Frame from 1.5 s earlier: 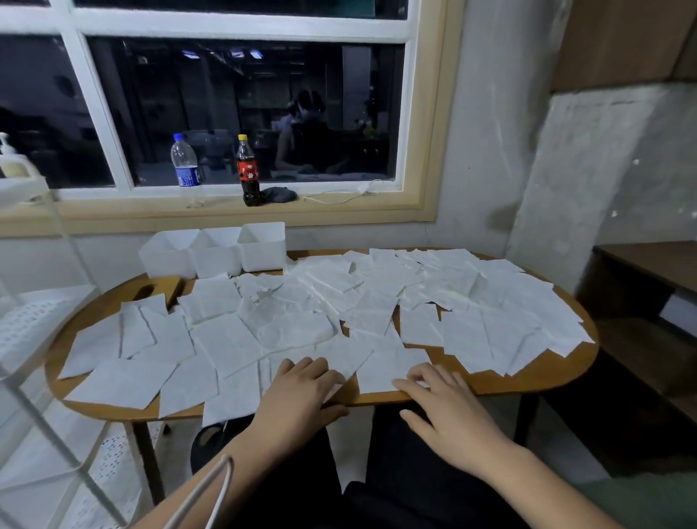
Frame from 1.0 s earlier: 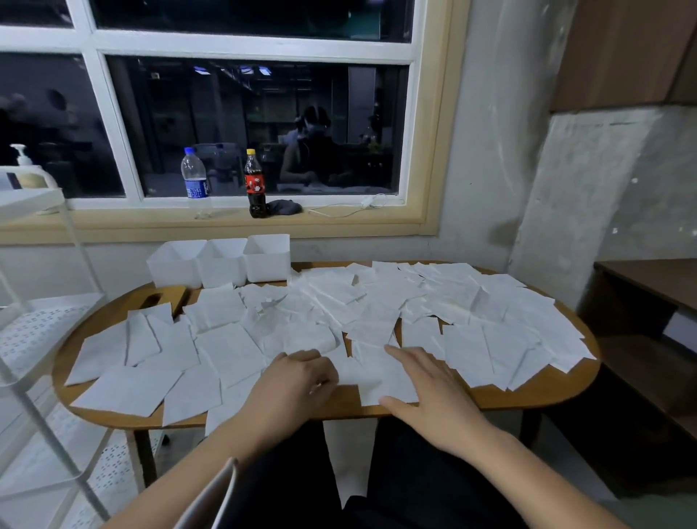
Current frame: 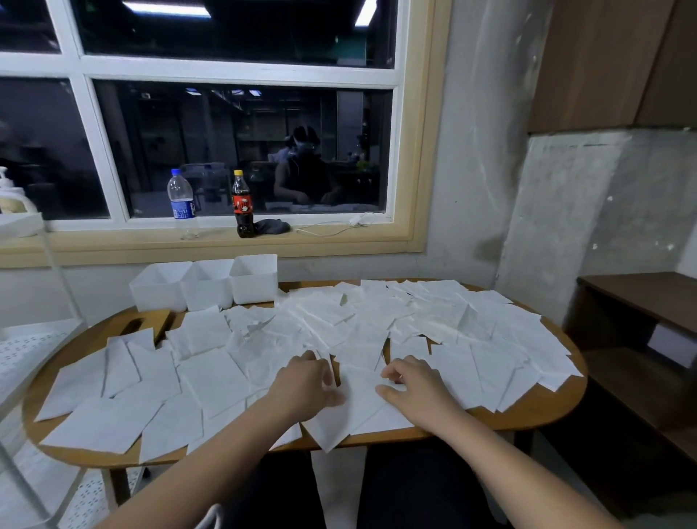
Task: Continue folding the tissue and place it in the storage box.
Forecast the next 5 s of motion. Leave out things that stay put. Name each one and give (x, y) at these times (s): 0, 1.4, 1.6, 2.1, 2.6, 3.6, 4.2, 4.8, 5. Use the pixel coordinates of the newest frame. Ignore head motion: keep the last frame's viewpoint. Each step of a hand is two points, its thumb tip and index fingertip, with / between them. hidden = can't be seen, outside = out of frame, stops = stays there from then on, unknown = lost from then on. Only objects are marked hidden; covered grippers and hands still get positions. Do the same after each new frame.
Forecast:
white tissue sheet: (344, 410) (385, 399) (384, 404) (383, 409) (389, 410) (389, 410) hidden hidden hidden
white tissue sheet: (457, 373) (457, 373) (457, 373) (457, 373) (454, 364) (455, 344) (403, 393) (389, 411) (389, 411)
left hand: (346, 396)/(329, 385) (370, 372)/(366, 368) (369, 378)/(367, 373) (368, 384)/(371, 374) (419, 369)/(415, 358) (447, 353)/(437, 317) (397, 369)/(392, 370) (382, 382)/(375, 374) (375, 355)/(369, 348)
right hand: (378, 384)/(382, 377) (410, 392)/(422, 388) (406, 398)/(417, 381) (411, 397)/(418, 380) (455, 384)/(456, 385) (463, 334)/(464, 340) (433, 371)/(437, 376) (417, 377)/(418, 369) (413, 370)/(416, 371)

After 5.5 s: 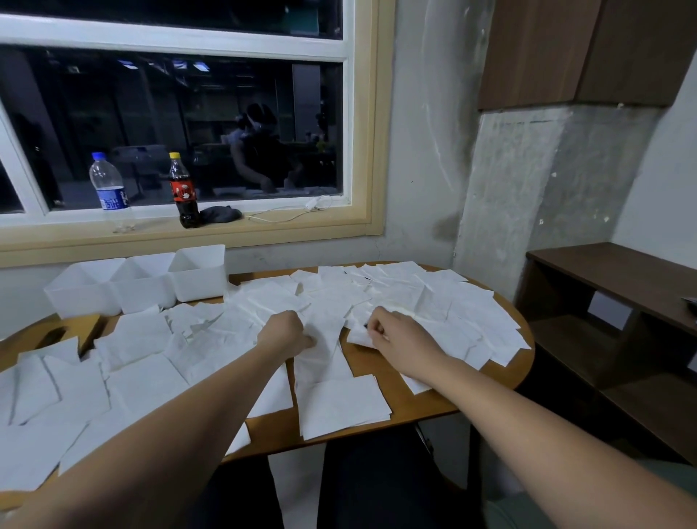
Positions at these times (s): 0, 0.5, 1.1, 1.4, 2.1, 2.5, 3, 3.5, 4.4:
white tissue sheet: (363, 330) (350, 352) (340, 401) (342, 400) hidden hidden hidden hidden hidden
white tissue sheet: (323, 328) (315, 327) (320, 325) (335, 323) (341, 401) (345, 401) (345, 401) (345, 401) hidden
white tissue sheet: (325, 364) (325, 364) (325, 364) (325, 364) (325, 364) (325, 364) (317, 358) (334, 324) (348, 388)
left hand: (315, 336)/(298, 326) (310, 339)/(301, 335) (309, 319)/(307, 318) (326, 308)/(327, 306) (326, 385)/(318, 380) (312, 366)/(304, 359) (309, 366)/(301, 359) (314, 320)/(304, 294) (331, 377)/(324, 368)
right hand: (374, 329)/(374, 332) (369, 333)/(364, 319) (374, 377)/(381, 363) (361, 340)/(381, 308) (364, 384)/(371, 368) (353, 359)/(370, 366) (323, 367)/(342, 357) (342, 310)/(341, 300) (372, 373)/(378, 374)

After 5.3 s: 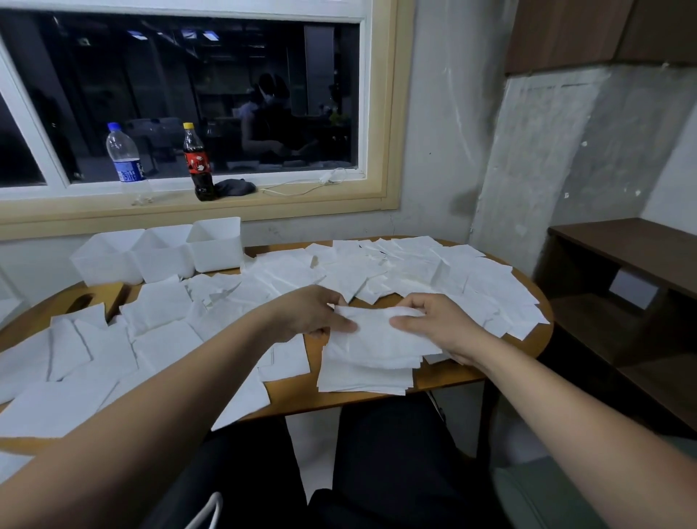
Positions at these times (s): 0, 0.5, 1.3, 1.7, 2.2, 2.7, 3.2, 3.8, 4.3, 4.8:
stack of white tissues: (365, 377) (365, 377) (365, 377) (365, 377) (364, 366) (354, 335) (356, 327) (352, 335) (352, 328) (355, 329)
white tissue sheet: (378, 335) (372, 360) (365, 362) (367, 364) hidden hidden hidden hidden hidden hidden
left hand: (356, 325)/(348, 318) (352, 358)/(349, 336) (349, 352)/(342, 344) (356, 360)/(347, 343) (355, 360)/(347, 350) (351, 329)/(338, 311) (337, 295)/(332, 298) (330, 297)/(325, 309) (342, 293)/(334, 297) (353, 329)/(353, 318)
right hand: (392, 319)/(394, 319) (390, 351)/(393, 349) (386, 350)/(393, 346) (396, 334)/(400, 334) (379, 372)/(375, 331) (374, 345)/(376, 314) (367, 335)/(372, 307) (367, 342)/(377, 304) (367, 333)/(374, 300) (374, 335)/(373, 316)

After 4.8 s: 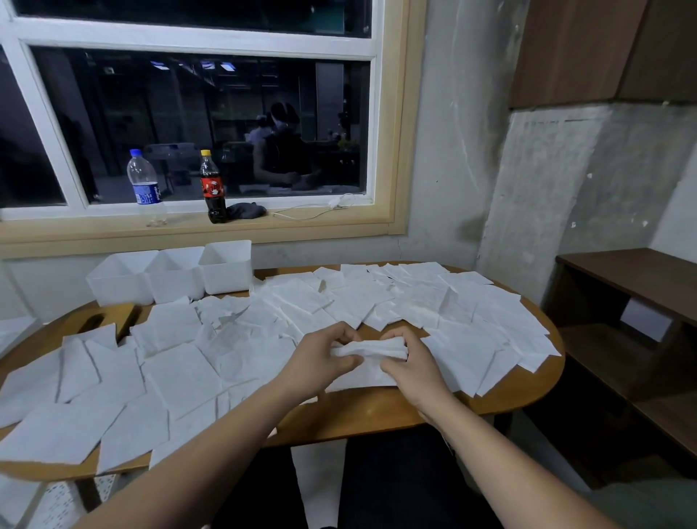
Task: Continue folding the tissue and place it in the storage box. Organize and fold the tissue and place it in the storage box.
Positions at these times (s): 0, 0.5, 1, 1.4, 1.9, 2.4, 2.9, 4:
stack of white tissues: (367, 361) (348, 326) (278, 253) (218, 239) (180, 255) (179, 263) (176, 266) (190, 278)
left hand: (362, 357)/(362, 346) (346, 317)/(340, 309) (275, 240)/(267, 244) (215, 223)/(210, 231) (177, 246)/(166, 248) (174, 254)/(162, 259) (171, 250)/(155, 257) (185, 265)/(205, 260)
right hand: (382, 364)/(382, 344) (368, 317)/(368, 311) (289, 238)/(294, 237) (230, 230)/(237, 225) (194, 244)/(204, 235) (193, 242)/(201, 232) (191, 249)/(195, 250) (202, 244)/(199, 239)

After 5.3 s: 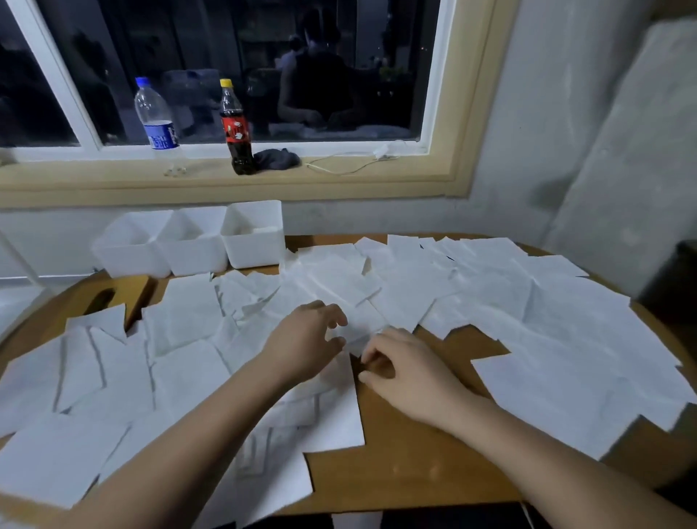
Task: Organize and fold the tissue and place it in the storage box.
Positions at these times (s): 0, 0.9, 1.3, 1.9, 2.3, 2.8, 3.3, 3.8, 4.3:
white tissue sheet: (334, 409) (368, 406) (388, 433) (388, 433) hidden hidden hidden hidden hidden
white tissue sheet: (319, 376) (323, 368) (352, 389) (378, 399) (389, 402) (393, 397) (384, 389) stops
white tissue sheet: hidden hidden hidden hidden (301, 411) (301, 411) (301, 411) (298, 381) (298, 378)
left hand: (346, 334)/(347, 317) (313, 389)/(311, 391) (353, 401)/(350, 402) (361, 373)/(360, 363) (397, 364)/(394, 344) (397, 362)/(387, 342) (387, 350)/(379, 330) (313, 426)/(301, 409) (299, 412)/(300, 411)
right hand: (363, 371)/(364, 363) (401, 412)/(393, 408) (386, 418)/(381, 375) (419, 416)/(421, 416) (420, 418)/(424, 410) (425, 412)/(439, 398) (426, 420)/(442, 396) (370, 427)/(371, 427) (331, 422)/(319, 370)

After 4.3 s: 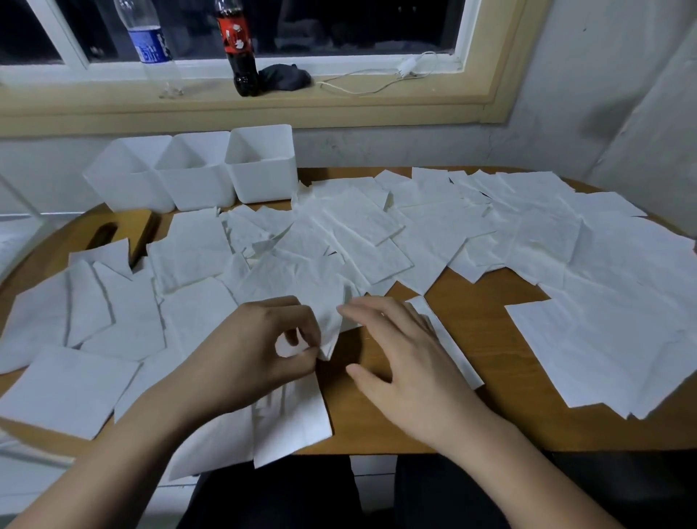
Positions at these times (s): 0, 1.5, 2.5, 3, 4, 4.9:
white tissue sheet: (316, 319) (427, 353) (427, 354) (427, 354) hidden hidden
white tissue sheet: (291, 417) (291, 417) (305, 412) (390, 323) (411, 351) (400, 323)
white tissue sheet: (218, 444) (218, 444) (218, 444) (239, 433) (236, 410) (338, 378)
left hand: (318, 354)/(319, 353) (394, 310)/(389, 306) (262, 428)/(250, 418) (269, 455)/(254, 429) (253, 453)/(236, 444) (331, 318)/(322, 326)
right hand: (352, 365)/(340, 311) (446, 362)/(462, 336) (326, 449)/(322, 448) (418, 309)/(426, 324) (420, 418)/(418, 393) (372, 388)/(373, 380)

